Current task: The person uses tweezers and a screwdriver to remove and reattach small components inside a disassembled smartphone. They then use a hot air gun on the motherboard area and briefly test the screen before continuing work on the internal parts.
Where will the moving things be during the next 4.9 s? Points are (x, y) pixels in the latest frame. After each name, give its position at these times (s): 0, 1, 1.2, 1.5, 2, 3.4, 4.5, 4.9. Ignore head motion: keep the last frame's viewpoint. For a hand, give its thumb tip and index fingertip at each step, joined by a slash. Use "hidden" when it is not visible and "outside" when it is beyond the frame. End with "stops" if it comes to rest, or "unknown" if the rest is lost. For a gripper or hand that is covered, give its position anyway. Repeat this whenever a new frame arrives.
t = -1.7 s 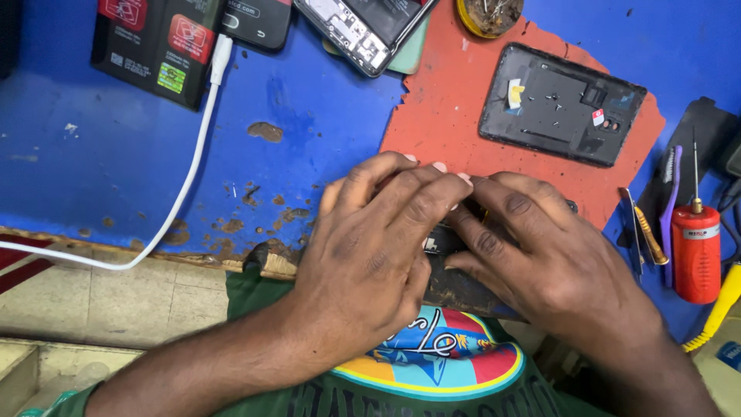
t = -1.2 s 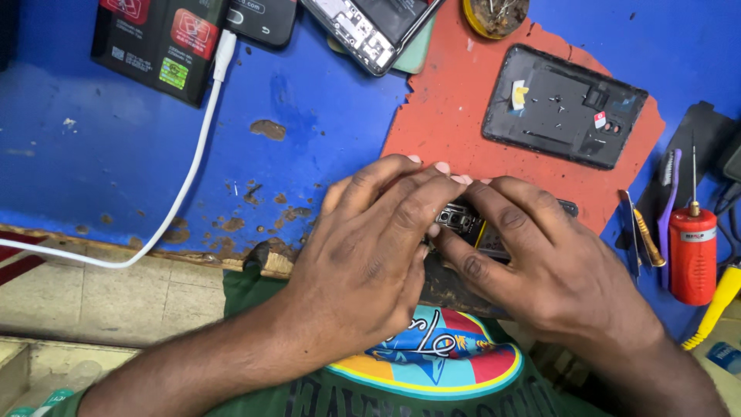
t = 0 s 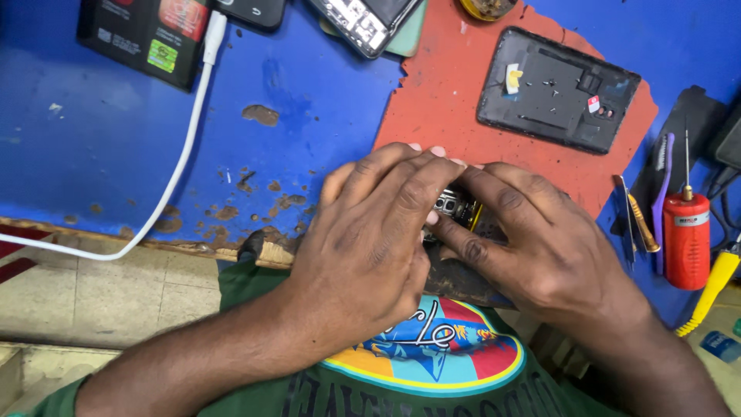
black plastic motherboard cover: (438, 211) (443, 209) (442, 214) (465, 213) (536, 200) (463, 249) (471, 242) (473, 244)
red rotary tool with metal shaft: (687, 237) (687, 237) (687, 237) (687, 237) outside (577, 270) (561, 271) (562, 271)
left hand: (407, 245)/(453, 158) (406, 238)/(462, 159) (403, 243)/(453, 160) (421, 253)/(471, 156) (546, 211)/(567, 110) (503, 230)/(507, 215) (497, 216)/(507, 204) (500, 216)/(508, 201)
right hand: (467, 249)/(437, 216) (445, 250)/(445, 214) (443, 258)/(449, 203) (472, 265)/(490, 210) outside (560, 285)/(619, 258) (545, 290)/(600, 267) (547, 290)/(606, 263)

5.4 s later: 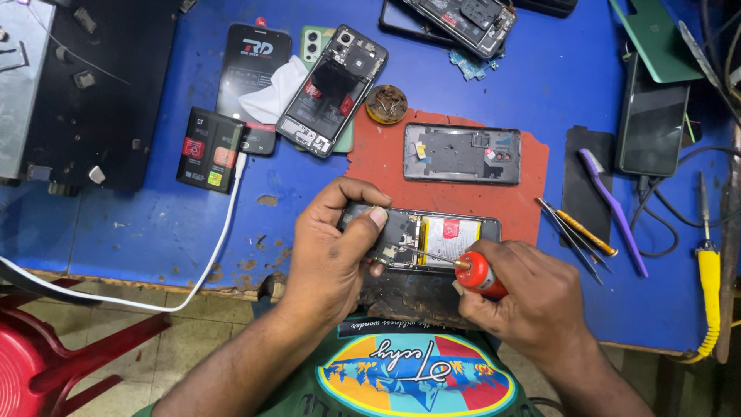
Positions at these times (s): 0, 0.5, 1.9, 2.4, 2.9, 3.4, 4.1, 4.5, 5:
black plastic motherboard cover: (375, 233) (377, 232) (378, 231) (380, 231) (381, 234) (395, 263) (395, 243) stops
red rotary tool with metal shaft: (478, 275) (475, 276) (479, 279) (483, 279) (482, 281) (492, 286) (485, 280) (476, 286) (471, 283)
left hand: (381, 213)/(380, 202) (383, 211)/(383, 202) (382, 211)/(383, 202) (384, 213)/(385, 204) (386, 216)/(386, 207) (406, 248)/(410, 244) (395, 220)/(396, 214) (391, 222)/(390, 213) (385, 220)/(385, 210)
right hand: (461, 282)/(477, 250) (458, 284)/(476, 251) (463, 287)/(480, 254) (466, 286)/(482, 254) (465, 289)/(482, 256) (491, 294)/(491, 260) (471, 284)/(486, 254) (461, 293)/(470, 263) (458, 294)/(461, 263)

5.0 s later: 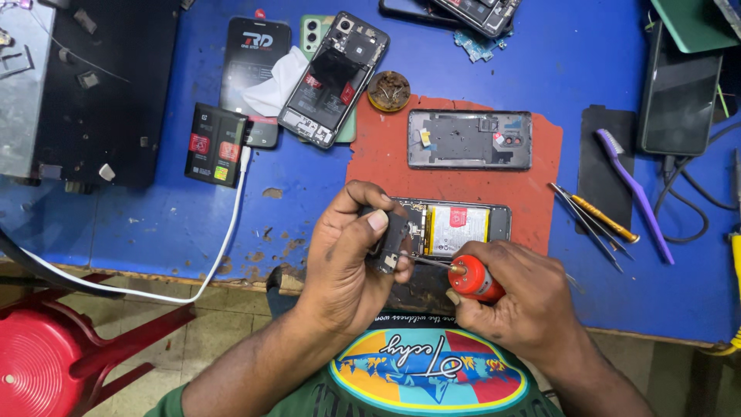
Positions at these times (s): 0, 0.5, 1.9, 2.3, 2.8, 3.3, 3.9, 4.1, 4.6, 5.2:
black plastic motherboard cover: (390, 239) (387, 237) (439, 242) (399, 231) (430, 239) (449, 250) (410, 239) (409, 238) (409, 238) (405, 233)
red rotary tool with metal shaft: (474, 278) (472, 278) (486, 246) (510, 238) (522, 238) (505, 262) (518, 257) (513, 259) (516, 262) (518, 270)
left hand: (381, 216)/(382, 205) (378, 213)/(377, 204) (428, 240)/(425, 228) (395, 225)/(389, 213) (419, 235)/(415, 225) (429, 245)/(431, 234) (410, 229)/(412, 213) (409, 225)/(411, 212) (411, 229)/(412, 213) (407, 222)/(408, 206)
right hand: (461, 289)/(463, 257) (462, 289)/(465, 255) (445, 236)/(483, 216) (463, 249)/(497, 217) (470, 242)/(502, 214) (466, 245)/(502, 225) (486, 267)/(516, 240) (483, 267)/(514, 244) (486, 269)/(520, 248) (486, 277)/(515, 253)

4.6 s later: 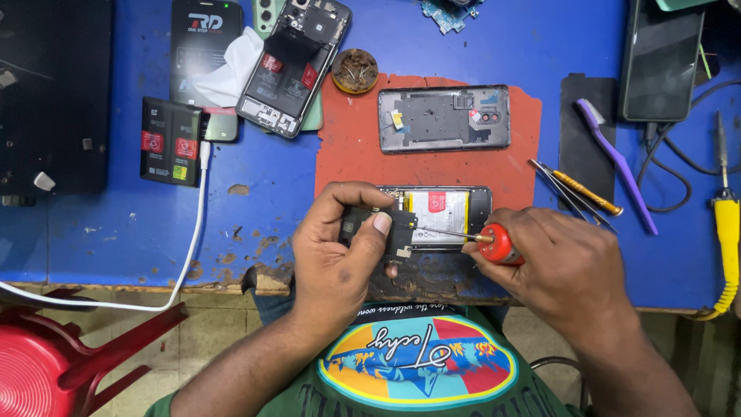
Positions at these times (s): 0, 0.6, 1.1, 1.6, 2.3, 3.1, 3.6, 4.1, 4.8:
black plastic motherboard cover: (383, 229) (378, 224) (372, 215) (376, 220) (378, 224) (373, 214) (372, 211) (367, 201) (364, 213)
red rotary tool with metal shaft: (499, 244) (501, 252) (498, 260) (501, 253) (482, 255) (472, 267) (474, 267) (484, 250) (486, 248)
left hand: (384, 219)/(385, 202) (379, 213)/(378, 195) (373, 205)/(374, 172) (359, 197)/(359, 190) (363, 204)/(369, 178) (356, 194)/(351, 165) (359, 191)/(346, 164) (376, 212)/(349, 156) (377, 217)/(344, 175)
right hand: (469, 253)/(502, 229) (468, 262)/(497, 235) (466, 271)/(493, 239) (471, 262)/(490, 223) (460, 263)/(476, 233) (456, 276)/(468, 242) (462, 279)/(472, 244) (465, 253)/(478, 228) (470, 257)/(482, 221)

